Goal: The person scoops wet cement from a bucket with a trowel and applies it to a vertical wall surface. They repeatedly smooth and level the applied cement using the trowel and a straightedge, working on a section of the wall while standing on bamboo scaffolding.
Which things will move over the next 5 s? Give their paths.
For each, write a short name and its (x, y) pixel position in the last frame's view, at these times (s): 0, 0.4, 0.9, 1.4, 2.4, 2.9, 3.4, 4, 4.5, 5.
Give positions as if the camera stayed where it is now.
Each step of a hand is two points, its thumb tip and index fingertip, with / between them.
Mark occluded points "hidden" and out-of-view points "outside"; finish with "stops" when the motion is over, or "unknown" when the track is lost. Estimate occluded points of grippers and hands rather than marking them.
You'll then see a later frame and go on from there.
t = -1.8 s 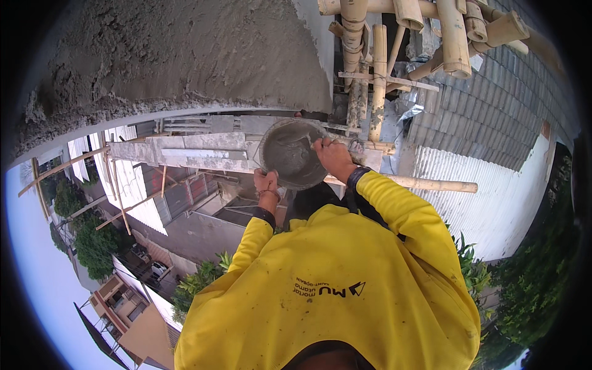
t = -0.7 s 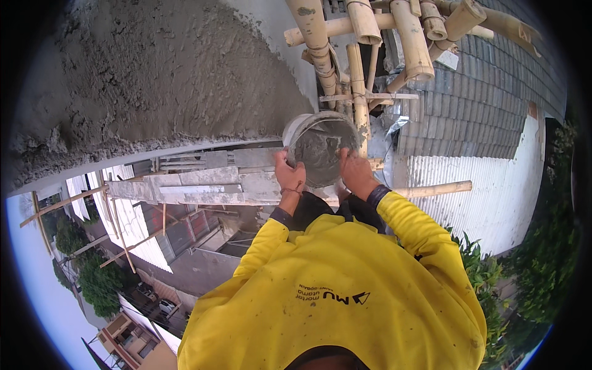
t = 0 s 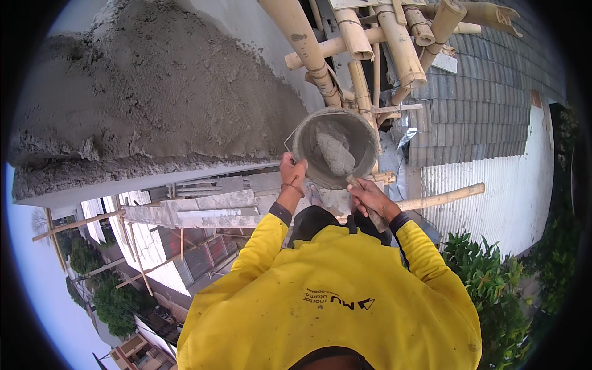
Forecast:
grey cement bucket: (335, 148) (323, 151) (312, 178) (330, 169) (318, 139) (316, 168) (327, 176) (326, 153) (333, 140) (335, 142)
wooden-handled trowel: (348, 176) (384, 146) (367, 50) (354, 166) (347, 154) (479, 104) (356, 172) (344, 151) (340, 146) (344, 135)
left hand: (303, 163)/(298, 156) (304, 169)/(296, 165) (295, 197)/(290, 196) (309, 184)/(299, 177) (301, 155)/(286, 151) (296, 187)/(286, 182) (305, 191)/(297, 188) (307, 170)/(298, 159) (297, 155)/(288, 145) (300, 148)/(293, 137)
right hand: (349, 187)/(350, 191) (379, 172)/(376, 156) (338, 111)/(358, 87) (370, 190)/(368, 174) (357, 181)/(343, 168) (390, 90)/(440, 75) (380, 198)/(373, 178) (351, 175)/(354, 158) (360, 172)/(358, 150) (360, 166)/(358, 143)

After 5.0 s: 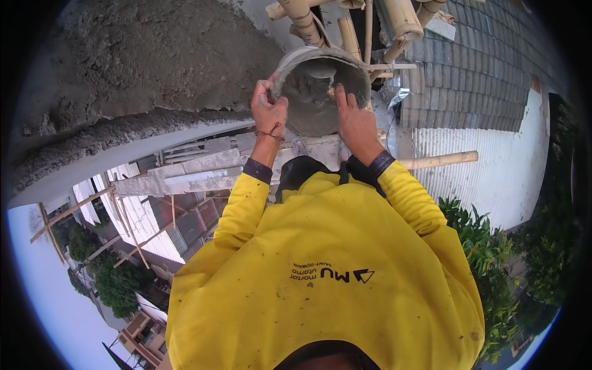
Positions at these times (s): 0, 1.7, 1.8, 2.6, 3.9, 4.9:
grey cement bucket: (320, 91) (296, 131) (294, 134) (261, 161) (265, 142) (307, 121)
wooden-handled trowel: (330, 85) (483, 59) (484, 60) (228, 109) (528, 32) (323, 131)
left hand: (281, 98)/(273, 87) (265, 145)/(257, 140) (263, 148)/(255, 144) (245, 185)/(245, 186) (244, 168)/(241, 171) (277, 141)/(266, 134)
right hand: (348, 119)/(345, 94) (386, 39)/(446, 27) (384, 24)/(455, 26) (213, 141)/(220, 124) (409, 5)/outside (347, 143)/(335, 126)

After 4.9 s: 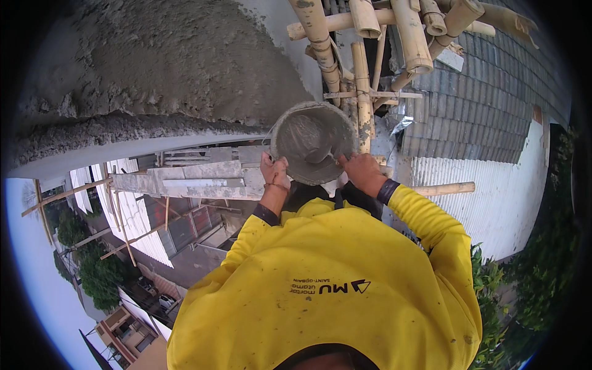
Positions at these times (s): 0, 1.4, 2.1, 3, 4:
grey cement bucket: (314, 142) (329, 103) (317, 91) (302, 160) (324, 116)
wooden-handled trowel: (328, 154) (347, 115) (335, 126) (316, 127) (341, 130)
left hand: (283, 159)/(273, 151) (303, 116)/(299, 106) (284, 108)/(274, 101) (280, 169)/(272, 165) (296, 131)/(287, 119)
right hand: (350, 168)/(339, 150) (344, 141)/(351, 125) (347, 153)/(327, 137) (327, 158)/(327, 124) (344, 159)/(346, 137)

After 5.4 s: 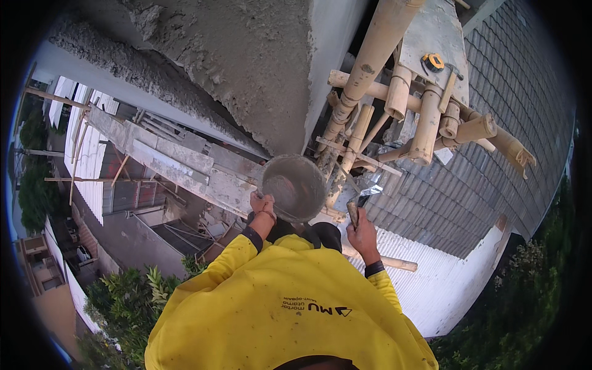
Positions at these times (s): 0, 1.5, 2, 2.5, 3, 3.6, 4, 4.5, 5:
grey cement bucket: (292, 188) (214, 226) (222, 207) (233, 197) stops
wooden-handled trowel: (353, 202) (357, 199) (326, 193) (289, 188) (278, 181) (264, 184) (266, 173) (271, 171) (246, 162)
long aluminium straightedge: (169, 162) (169, 162) (169, 162) (169, 162) (169, 162) (169, 162) (169, 162) (186, 170) (189, 173)
left hand: (268, 196)/(261, 192) (221, 230)/(220, 229) (228, 213)/(229, 212) (238, 206)/(243, 205) (242, 226)/(244, 223) (236, 223)/(240, 223) (210, 204)/(208, 210) (208, 175)/(200, 186) (208, 177)/(210, 179)
right hand: (352, 226)/(358, 212) (360, 217)/(362, 215) (335, 212)/(336, 207) (297, 200)/(299, 195) (285, 192)/(288, 190) (264, 196)/(266, 196) (271, 185)/(272, 183) (276, 185)/(278, 182) (251, 176)/(253, 174)

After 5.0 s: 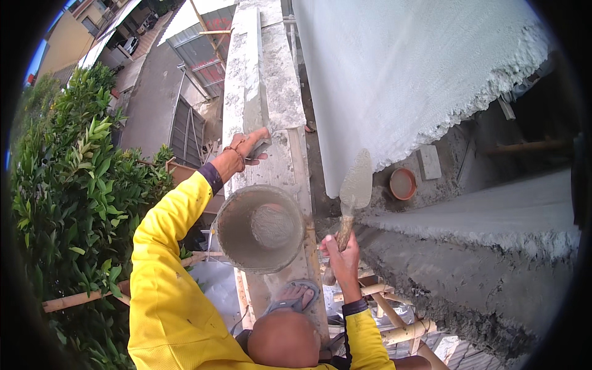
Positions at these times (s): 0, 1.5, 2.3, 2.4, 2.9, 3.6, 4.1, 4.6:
wooden-handled trowel: (351, 205) (333, 208) (250, 274) (254, 265) (268, 245) (268, 254) stops
long aluminium straightedge: (253, 74) (136, 174) hidden hidden hidden (76, 335) (82, 345) hidden
left hand: (266, 132)/(265, 140) (44, 97)/(101, 41) (58, 279)/(45, 258) (59, 276)/(47, 258) (58, 273)/(51, 248) (58, 251)/(48, 240) (48, 270)/(44, 250) (42, 286)/(35, 243)
right hand: (329, 236)/(334, 235) (316, 269)/(324, 249) (253, 310)/(259, 295) (258, 300)/(266, 286) (271, 281)/(278, 264) (280, 293)/(285, 280) (274, 290)/(280, 272) (274, 290)/(281, 275)

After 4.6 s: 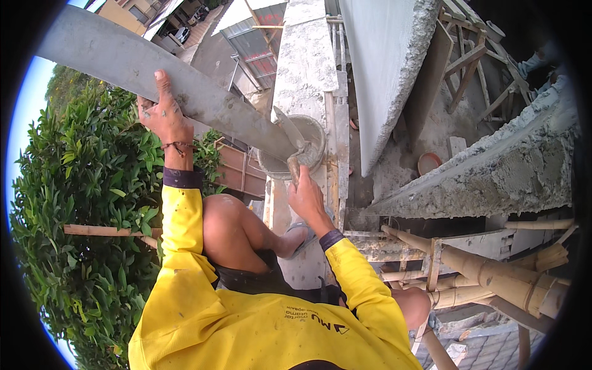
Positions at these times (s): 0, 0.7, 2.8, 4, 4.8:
wooden-handled trowel: (296, 148) (304, 164) (289, 159) (243, 144) (300, 151)
long aluminium straightedge: (166, 85) (163, 91) (155, 110) (150, 118) (152, 110)
left hand: (160, 72)/(151, 73) (142, 83)/(153, 86) (153, 98)/(149, 84) (109, 116)/(121, 109) (122, 107)/(130, 105)
right hand: (294, 184)/(302, 172) (299, 193)/(308, 180) (281, 193)/(290, 179) (263, 196)/(268, 166) (293, 184)/(303, 162)

